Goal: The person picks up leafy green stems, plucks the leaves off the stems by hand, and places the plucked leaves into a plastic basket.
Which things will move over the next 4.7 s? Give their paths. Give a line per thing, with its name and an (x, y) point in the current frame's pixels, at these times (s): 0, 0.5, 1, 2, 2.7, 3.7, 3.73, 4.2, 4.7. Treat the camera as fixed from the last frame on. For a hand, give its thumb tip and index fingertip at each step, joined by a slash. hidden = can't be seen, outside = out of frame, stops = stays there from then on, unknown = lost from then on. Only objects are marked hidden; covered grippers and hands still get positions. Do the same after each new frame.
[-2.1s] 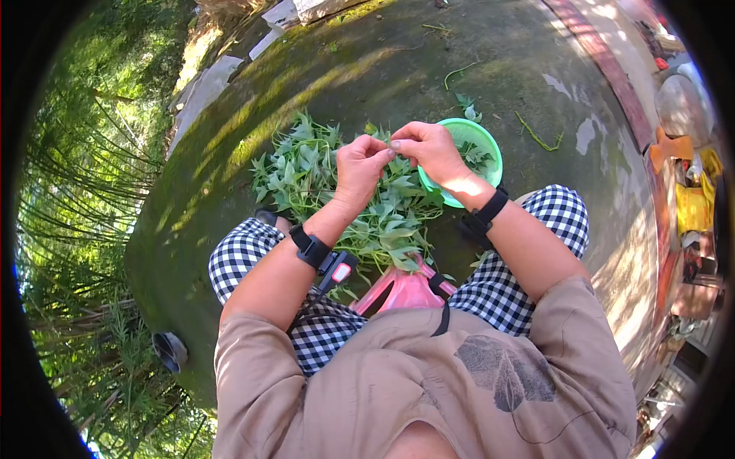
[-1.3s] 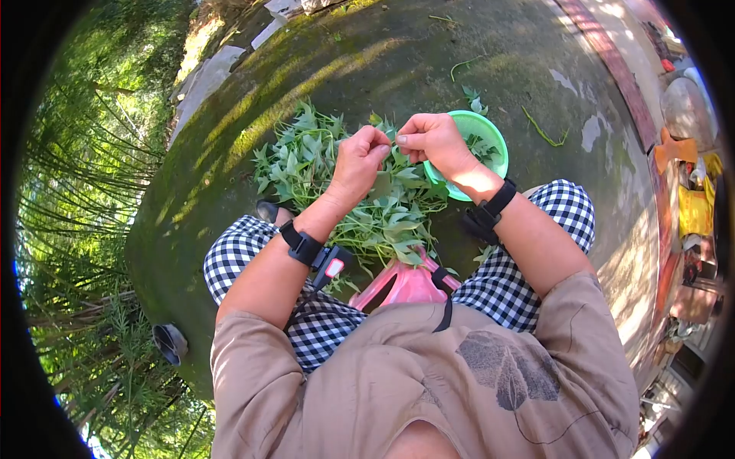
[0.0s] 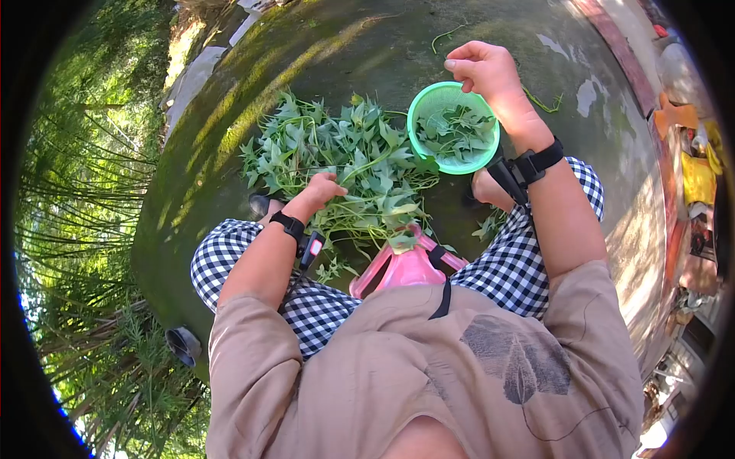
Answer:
long leafy green stem: (365, 203) (393, 141) (365, 133) (382, 128) (355, 154) (353, 101) (353, 101) (355, 105) (345, 110)
green leaf with stalk: hidden hidden hidden hidden hidden hidden hidden (370, 122) (369, 145)
left hand: (347, 191)/(336, 178) (362, 163)/(361, 155) (336, 126)/(334, 118) (361, 129)/(364, 123) (351, 153)/(345, 140) (366, 138)/(365, 137) (366, 137)/(365, 136) (368, 134)/(365, 135) (364, 131)/(361, 131)
right hand: (448, 65)/(449, 64) (415, 98)/(415, 95) (378, 132)/(370, 140) (382, 118)/(379, 129) (472, 18)/(458, 17) (385, 120)/(381, 118) (383, 120)/(379, 118) (390, 70)/(382, 70) (392, 116)/(393, 112)

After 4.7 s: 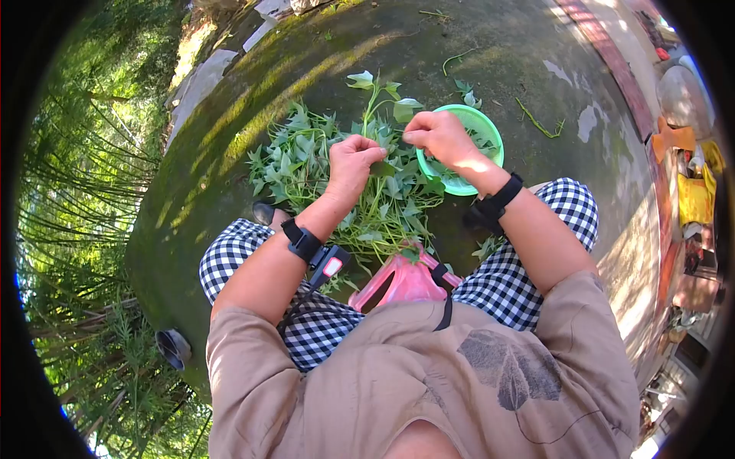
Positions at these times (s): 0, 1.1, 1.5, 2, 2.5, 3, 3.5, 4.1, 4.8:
long leafy green stem: (365, 129) (366, 125) (363, 132) (370, 132) (368, 132) (365, 132) (355, 143) (359, 143) (365, 143)
green leaf with stalk: (386, 164) (384, 165) (412, 132) hidden hidden hidden hidden hidden hidden
green leaf with stalk: hidden hidden hidden hidden hidden hidden (379, 160) (381, 179) (375, 187)
left hand: (382, 151)/(379, 151) (382, 147)/(382, 149) (373, 161)/(372, 160) (365, 166)/(368, 160) (363, 147)/(362, 146) (368, 151)/(368, 150) (365, 162)/(375, 159) (383, 163)/(381, 161) (383, 169)/(381, 170)
right hand: (410, 139)/(410, 135) (385, 151)/(389, 149) (439, 95)/(440, 97) (431, 116)/(422, 107) (386, 125)/(385, 120) (375, 149)/(379, 142) (384, 120)/(383, 117) (388, 133)/(388, 127) (387, 161)/(386, 161)

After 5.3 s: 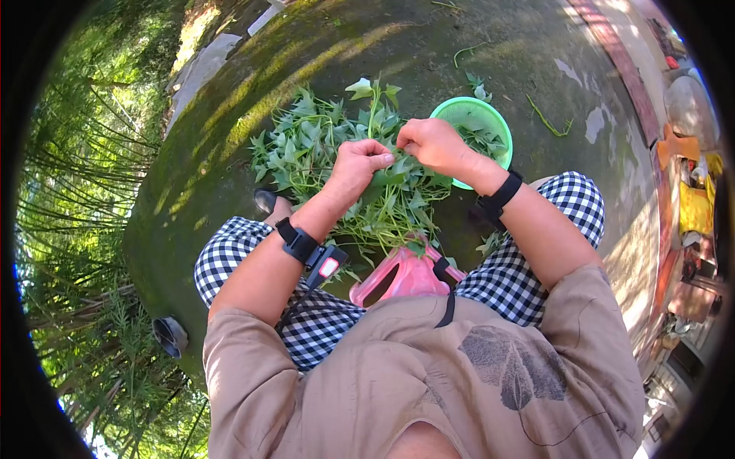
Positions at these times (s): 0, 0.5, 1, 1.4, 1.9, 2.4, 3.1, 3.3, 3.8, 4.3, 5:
long leafy green stem: (372, 129) (376, 131) (382, 132) (375, 135) (375, 128) (364, 128) (363, 138) (374, 135) (395, 140) (390, 150) (396, 148)
green leaf with stalk: (388, 176) (392, 178) (398, 179) (391, 180) (412, 174) (426, 178) (473, 124) hidden hidden hidden hidden
left hand: (394, 158)/(391, 159) (392, 164)/(389, 165) (402, 160)/(400, 162) (397, 161)/(396, 162) (406, 154)/(404, 153) (397, 160)/(397, 143) (388, 172)/(386, 169) (394, 178)/(392, 175) (401, 186)/(390, 181) (378, 164)/(377, 158) (379, 161)/(379, 157)
right hand: (406, 148)/(404, 146) (401, 165)/(404, 160) (408, 152)/(402, 150) (458, 109)/(452, 108) (405, 149)/(405, 148) (406, 158)/(408, 158) (485, 104)/(489, 103) (469, 123)/(479, 119) (410, 119)/(402, 113) (414, 136)/(420, 136) (442, 141)/(438, 140)

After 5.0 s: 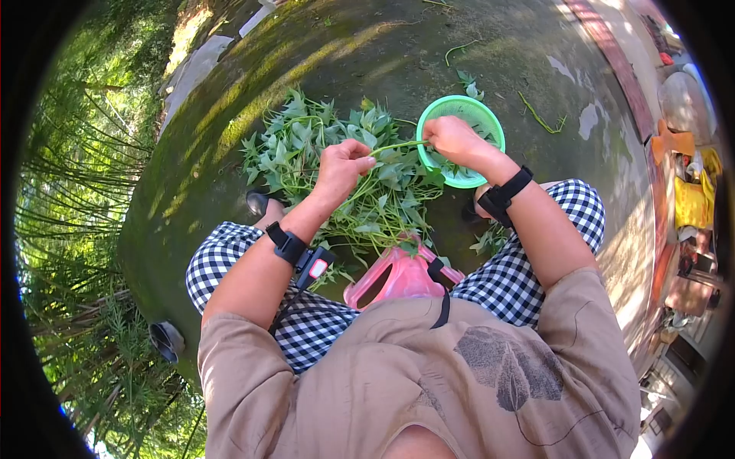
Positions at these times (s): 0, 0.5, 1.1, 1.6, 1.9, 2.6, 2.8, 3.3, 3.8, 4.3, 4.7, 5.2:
long leafy green stem: (388, 147) (385, 128) (392, 119) (356, 99) (339, 91) (253, 122) (271, 132) (293, 123) (322, 104) (355, 117) (358, 118) (361, 115)
left hand: (370, 160)/(370, 156) (353, 149)/(354, 145) (359, 129)/(362, 122) (319, 108)/(318, 105) (307, 112)/(303, 106) (246, 129)/(265, 125) (260, 118)/(279, 111) (279, 108)/(294, 101) (322, 119)/(322, 127) (357, 130)/(357, 125) (357, 131)/(355, 127) (362, 119)/(358, 116)
right hand: (434, 139)/(430, 138) (460, 101)/(458, 103) (477, 92)/(474, 95) (456, 106)/(454, 101) (496, 80)/(489, 83) (431, 132)/(422, 120) (394, 145)/(380, 134) (393, 134)/(384, 131) (422, 89)/(420, 81) (369, 128)/(370, 125) (372, 141)/(373, 136) (370, 124)/(369, 128)

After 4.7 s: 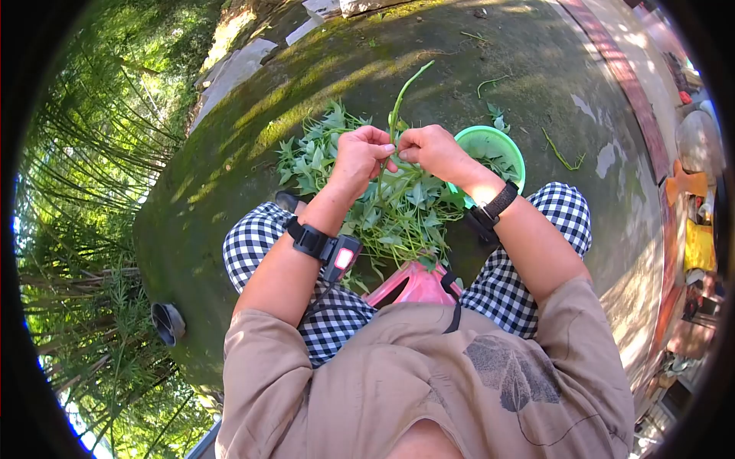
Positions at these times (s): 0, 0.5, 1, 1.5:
right hand: (402, 155)/(403, 152) (402, 141)/(401, 145) (403, 147)/(402, 148) (410, 141)/(404, 144)

